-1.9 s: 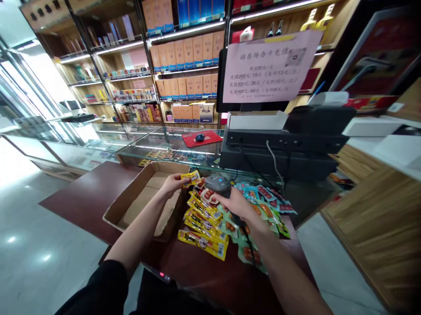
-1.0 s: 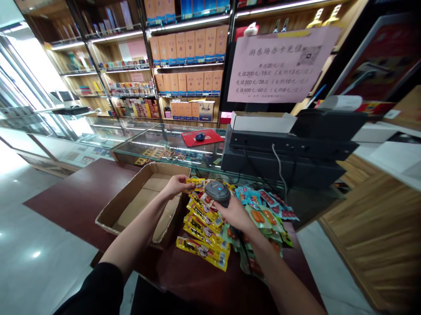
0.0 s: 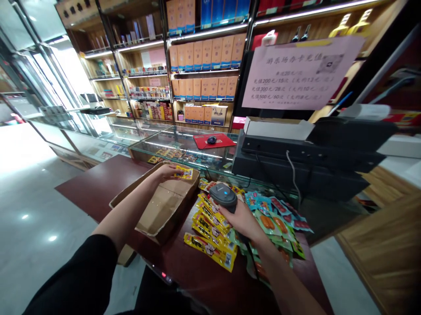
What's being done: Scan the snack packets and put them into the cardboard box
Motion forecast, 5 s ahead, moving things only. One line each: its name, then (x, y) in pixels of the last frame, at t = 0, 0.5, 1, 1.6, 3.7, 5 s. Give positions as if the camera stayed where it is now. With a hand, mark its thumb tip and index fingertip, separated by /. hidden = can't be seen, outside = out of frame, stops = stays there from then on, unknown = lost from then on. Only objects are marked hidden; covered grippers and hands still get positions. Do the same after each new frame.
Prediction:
gray handheld barcode scanner: (224, 196) (232, 192) (260, 191) (277, 189) (222, 194) (263, 197)
small yellow snack packet: (184, 172) (188, 182) stops
small yellow snack packet: hidden hidden hidden (221, 189) (181, 191) (182, 191)
left hand: (186, 174)/(184, 173) (192, 184)/(186, 182) (200, 180)/(197, 179) (224, 200)/(221, 196) (182, 189)/(176, 188) (227, 212)/(223, 203)
right hand: (220, 206)/(219, 198) (226, 201)/(227, 201) (250, 201)/(252, 206) (269, 204)/(268, 204) (216, 204)/(215, 198) (259, 210)/(256, 203)

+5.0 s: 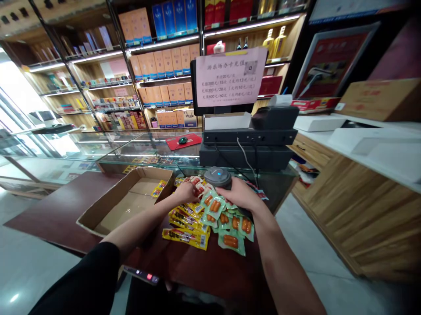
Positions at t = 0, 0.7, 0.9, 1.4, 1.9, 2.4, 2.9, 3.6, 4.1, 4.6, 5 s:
gray handheld barcode scanner: (218, 178) (214, 181) (211, 182) (211, 181) (200, 186) (189, 185) (209, 181) (236, 185) (219, 181) (202, 182) (191, 183)
small yellow snack packet: hidden (191, 181) (187, 178) (188, 179) (149, 188) (150, 201) (152, 196) stops
small yellow snack packet: hidden hidden hidden hidden hidden hidden hidden hidden (192, 178) (182, 173) (171, 181)
left hand: (200, 200)/(196, 193) (192, 182)/(189, 182) (188, 177)/(183, 178) (188, 177)/(183, 178) (149, 183)/(147, 184) (154, 199)/(148, 199) (161, 185)/(158, 187) (193, 183)/(197, 180) (192, 183)/(192, 182) (180, 175)/(178, 175) (168, 181)/(166, 180)
right hand: (216, 188)/(215, 184) (212, 191)/(210, 185) (209, 192)/(208, 185) (209, 193)/(206, 185) (196, 197)/(198, 196) (186, 196)/(191, 197) (205, 192)/(205, 186) (231, 195)/(230, 191) (217, 191)/(216, 191) (198, 189)/(200, 189) (187, 192)/(189, 193)

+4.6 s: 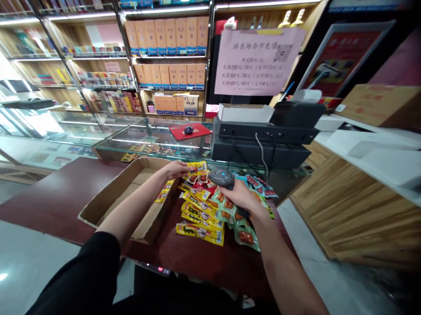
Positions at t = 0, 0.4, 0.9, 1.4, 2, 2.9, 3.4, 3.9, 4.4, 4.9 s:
gray handheld barcode scanner: (222, 179) (209, 179) (207, 184) (208, 185) (189, 183) (237, 187) (245, 194) (233, 183) (222, 176) (224, 176)
small yellow snack packet: (197, 167) (185, 175) (185, 176) (186, 177) (159, 185) hidden hidden hidden hidden hidden
small yellow snack packet: hidden hidden hidden hidden hidden hidden (197, 175) (197, 170) stops
left hand: (196, 170)/(192, 169) (183, 175)/(178, 174) (184, 176)/(180, 177) (183, 176)/(180, 176) (155, 184)/(153, 182) (198, 179)/(200, 176) (199, 184)/(195, 179) (201, 170)/(199, 172) (197, 166)/(195, 167) (197, 169)/(195, 168)
right hand: (218, 187)/(218, 186) (206, 189)/(206, 190) (205, 194)/(203, 188) (206, 195)/(204, 188) (186, 193)/(188, 190) (233, 198)/(233, 195) (240, 204)/(239, 202) (229, 193)/(228, 189) (219, 185)/(218, 180) (220, 183)/(220, 178)

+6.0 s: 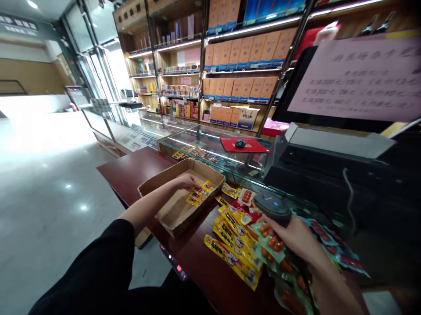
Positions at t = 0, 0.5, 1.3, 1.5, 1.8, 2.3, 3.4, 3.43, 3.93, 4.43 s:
gray handheld barcode scanner: (273, 208) (289, 209) (334, 219) (330, 219) (309, 216) (289, 215) (279, 216) (278, 216) (274, 215) (299, 215)
small yellow snack packet: hidden hidden hidden (247, 194) (247, 192) (247, 196) (213, 175) (210, 175) (203, 187) hidden
left hand: (203, 189)/(196, 186) (209, 184)/(206, 181) (248, 207)/(250, 199) (248, 200)/(247, 197) (250, 191)/(244, 191) (246, 193)/(242, 191) (213, 171)/(210, 170) (211, 171)/(208, 171) (208, 185)/(204, 183) (226, 179)/(224, 178)
right hand: (264, 218)/(264, 217) (280, 217)/(278, 213) (324, 231)/(320, 230) (320, 231)/(316, 223) (300, 228)/(296, 221) (283, 225)/(277, 211) (272, 226)/(271, 224) (271, 226)/(270, 225) (264, 224)/(266, 226) (288, 225)/(290, 233)

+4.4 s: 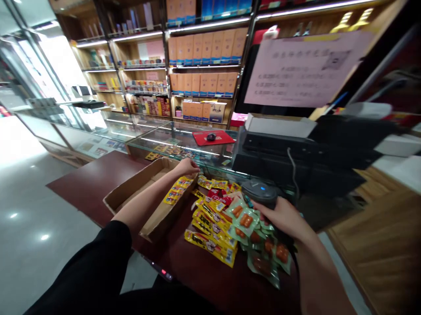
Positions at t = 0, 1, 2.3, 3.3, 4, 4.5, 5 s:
gray handheld barcode scanner: (260, 192) (271, 193) (244, 198) (236, 201) (236, 201) (269, 193) (276, 192)
small yellow snack packet: hidden (231, 188) (213, 186) (181, 173) hidden hidden hidden
left hand: (200, 172)/(198, 172) (234, 192)/(231, 188) (212, 188)/(205, 182) (182, 171)/(178, 169) unknown
right hand: (252, 203)/(255, 209) (267, 204)/(267, 208) (242, 210)/(238, 201) (232, 212)/(237, 214) (233, 211)/(236, 213) (262, 203)/(263, 207) (270, 204)/(269, 207)

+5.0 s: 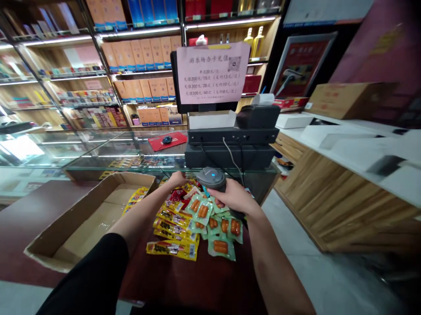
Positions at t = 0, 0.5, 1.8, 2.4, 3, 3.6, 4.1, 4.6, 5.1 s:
gray handheld barcode scanner: (212, 179) (210, 180) (181, 197) (178, 202) (176, 205) (189, 193) (208, 181) (208, 182) (200, 188)
small yellow snack packet: hidden (189, 184) (159, 194) (143, 184) hidden hidden hidden hidden hidden
small yellow snack packet: hidden hidden hidden (165, 187) (165, 187) (165, 187) (176, 186) (186, 184) (176, 185)
left hand: (192, 185)/(187, 183) (189, 187)/(185, 183) (157, 194)/(149, 190) (140, 183)/(136, 182) unknown
right hand: (208, 190)/(210, 192) (206, 191)/(208, 192) (179, 209)/(179, 200) (176, 215)/(178, 209) (172, 216)/(177, 215) (184, 205)/(189, 205) (205, 193)/(207, 195) (206, 194)/(205, 190) (197, 199)/(195, 191)

